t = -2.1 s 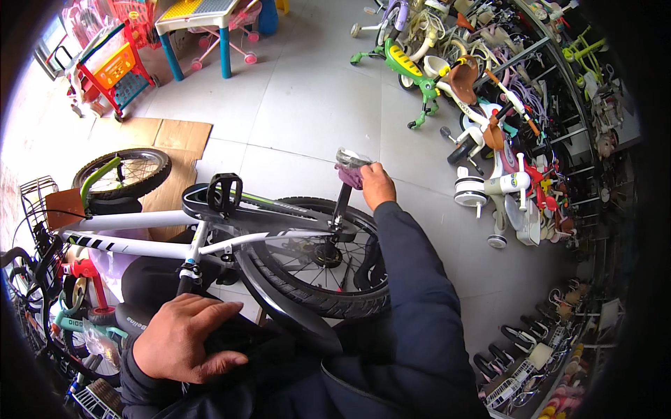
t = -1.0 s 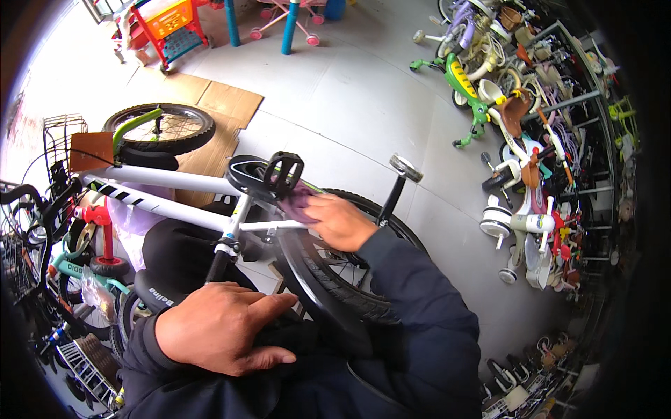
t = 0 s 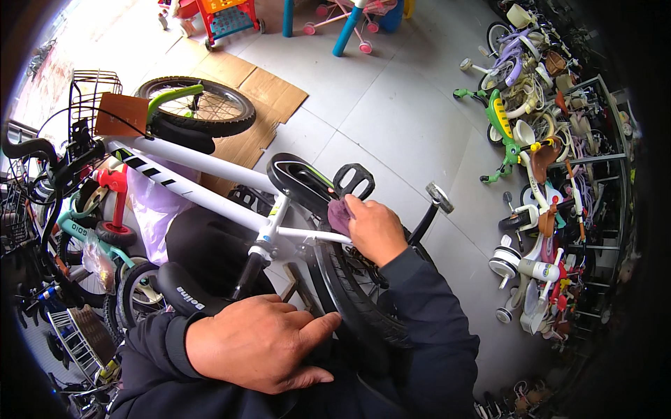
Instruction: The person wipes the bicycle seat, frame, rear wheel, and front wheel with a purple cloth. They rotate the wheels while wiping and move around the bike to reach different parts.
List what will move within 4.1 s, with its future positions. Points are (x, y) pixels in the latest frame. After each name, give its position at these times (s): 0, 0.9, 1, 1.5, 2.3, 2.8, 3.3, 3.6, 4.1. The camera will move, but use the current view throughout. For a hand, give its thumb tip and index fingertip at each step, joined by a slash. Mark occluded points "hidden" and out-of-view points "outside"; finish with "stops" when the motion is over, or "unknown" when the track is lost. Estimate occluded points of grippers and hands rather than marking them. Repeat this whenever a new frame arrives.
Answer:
purple cloth: (339, 216) (309, 163) (307, 158) (306, 165) (371, 216) (360, 202) (344, 209) (360, 231) (355, 232)
white children's bicycle: (275, 221) (268, 220) (270, 215) (271, 211) (279, 214) (290, 210) (305, 222) (300, 221) (297, 222)
right hand: (354, 219)/(349, 202) (262, 177)/(263, 179) (258, 163)/(259, 164) (303, 163)/(309, 163) (374, 218)/(367, 212) (351, 200)/(348, 201) (347, 226)/(354, 223) (370, 246)/(368, 241) (369, 251)/(368, 247)

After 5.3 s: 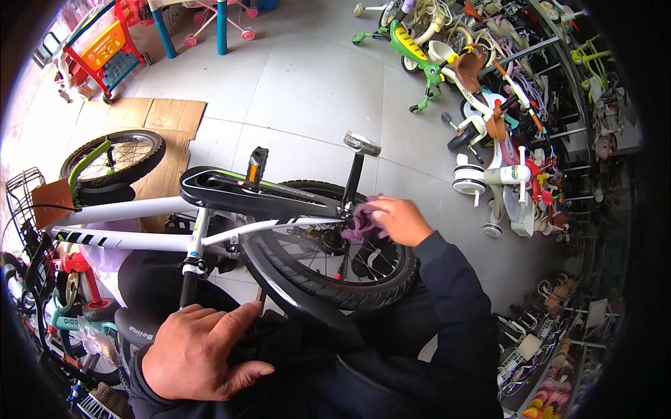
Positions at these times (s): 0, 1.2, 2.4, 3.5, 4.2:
purple cloth: (363, 221) (357, 196) (361, 181) (388, 257) (372, 264)
white children's bicycle: (201, 230) (202, 227) (199, 222) (220, 230) (222, 229)
left hand: (275, 372)/(252, 309) (275, 374)/(250, 310) (281, 374)/(257, 309) (274, 372)/(247, 306) (355, 298)/(355, 282)
right hand: (373, 216)/(367, 207) (363, 197)/(361, 179) (370, 168)/(361, 171) (395, 273)/(399, 267) (390, 273)/(390, 269)

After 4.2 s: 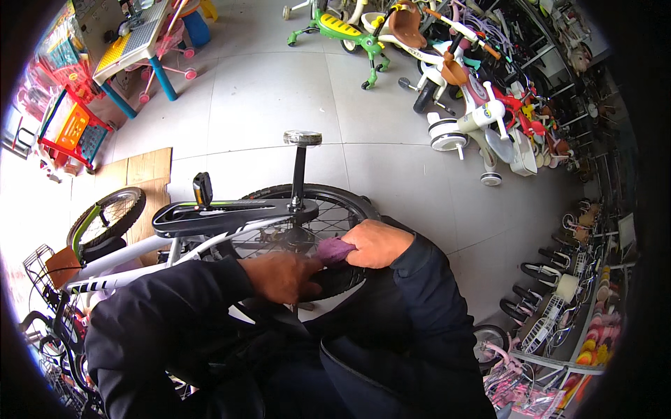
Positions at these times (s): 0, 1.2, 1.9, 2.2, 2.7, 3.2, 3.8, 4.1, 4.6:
purple cloth: (332, 250) (316, 258) (316, 255) (328, 251) (324, 253) (319, 251) (325, 252) (324, 246) (322, 247)
white children's bicycle: (178, 249) (185, 235) (183, 242) (185, 226) (182, 235) (185, 241) (185, 236) (186, 241) (183, 235)
left hand: (314, 288)/(317, 271) (284, 278)/(287, 267) (287, 289)/(295, 274) (228, 262)/(236, 256) (244, 279)/(252, 262) (267, 290)/(276, 273) (255, 284)/(264, 271) (272, 285)/(282, 271) (255, 264)/(267, 253)
right hand: (353, 255)/(355, 251) (344, 263)/(345, 258) (340, 261)/(344, 256) (350, 256)/(355, 252) (350, 256)/(353, 252) (347, 256)/(350, 252) (351, 250)/(351, 248) (352, 246)/(350, 247) (355, 245)/(354, 246)

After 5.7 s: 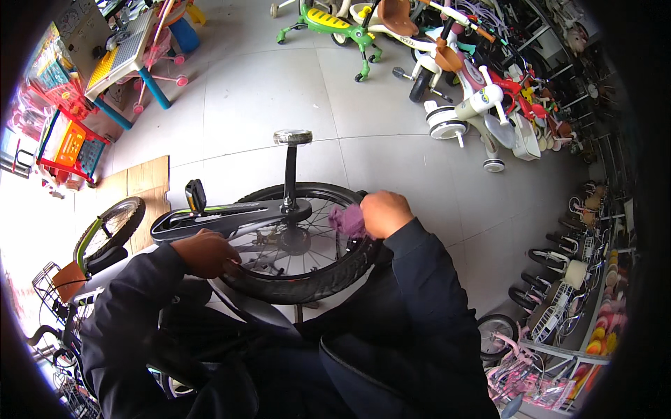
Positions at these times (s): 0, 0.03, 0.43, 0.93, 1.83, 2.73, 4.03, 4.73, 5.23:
purple cloth: (348, 220) (348, 215) (312, 190) (289, 196) (277, 215) (313, 242) (295, 237) (291, 237) (295, 229)
white children's bicycle: (174, 241) (174, 241) (161, 245) (161, 245) (176, 240) (175, 248) (130, 283) (138, 276) (137, 279)
left hand: (231, 278)/(242, 262) (229, 275)/(239, 260) (277, 248)/(263, 176) (279, 196)/(280, 183) (267, 225)/(283, 218) (294, 251)/(311, 242) (206, 357)/(179, 304) stops
right hand: (369, 216)/(366, 214) (370, 210)/(368, 207) (345, 175)/(318, 171) (330, 177)/(327, 188) (328, 203)/(334, 191) (324, 212)/(329, 196) (317, 242)/(319, 234) (312, 256)/(314, 255) (309, 243)/(293, 229)

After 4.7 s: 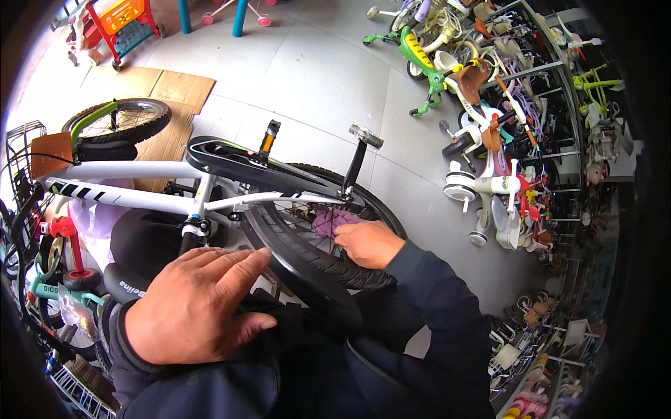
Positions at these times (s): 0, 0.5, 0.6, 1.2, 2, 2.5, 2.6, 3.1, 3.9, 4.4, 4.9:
purple cloth: (332, 222) (326, 215) (324, 214) (334, 224) (338, 225) (341, 223) (341, 223) (336, 219) (385, 223) (375, 237) (382, 215)
right hand: (346, 247)/(346, 247) (335, 234)/(323, 214) (331, 232)/(325, 217) (352, 231)/(345, 227) (361, 223)/(363, 222) (362, 237)/(358, 232) (363, 235)/(354, 229) (358, 229)/(359, 225) (408, 203)/(394, 199) (369, 230)/(378, 229) (402, 192)/(392, 196)

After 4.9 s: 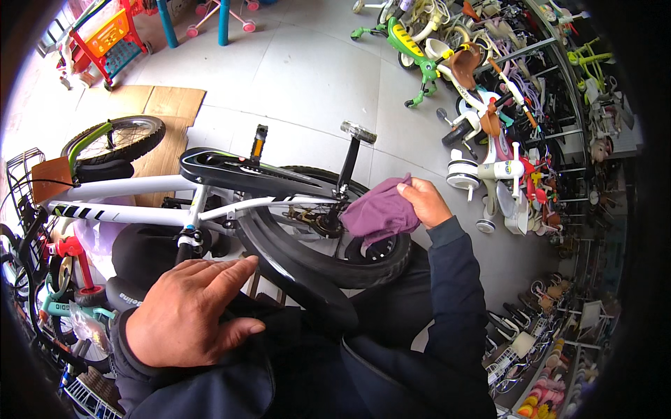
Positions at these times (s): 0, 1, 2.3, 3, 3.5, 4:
purple cloth: (380, 212) (317, 232) (315, 198) (400, 199) (370, 205) (315, 80)
white children's bicycle: (197, 206) (196, 207) (195, 206) (206, 135) (245, 110) (208, 103)
left hand: (262, 332)/(251, 260) (260, 330)/(252, 260) (265, 321)/(258, 255) (330, 83)/(285, 73) (161, 21)/outside unknown
right hand: (398, 186)/(388, 191) (334, 246)/(326, 237) (337, 198)/(330, 194) (445, 206)/(441, 177) (397, 202)/(393, 186) (332, 88)/(328, 56)

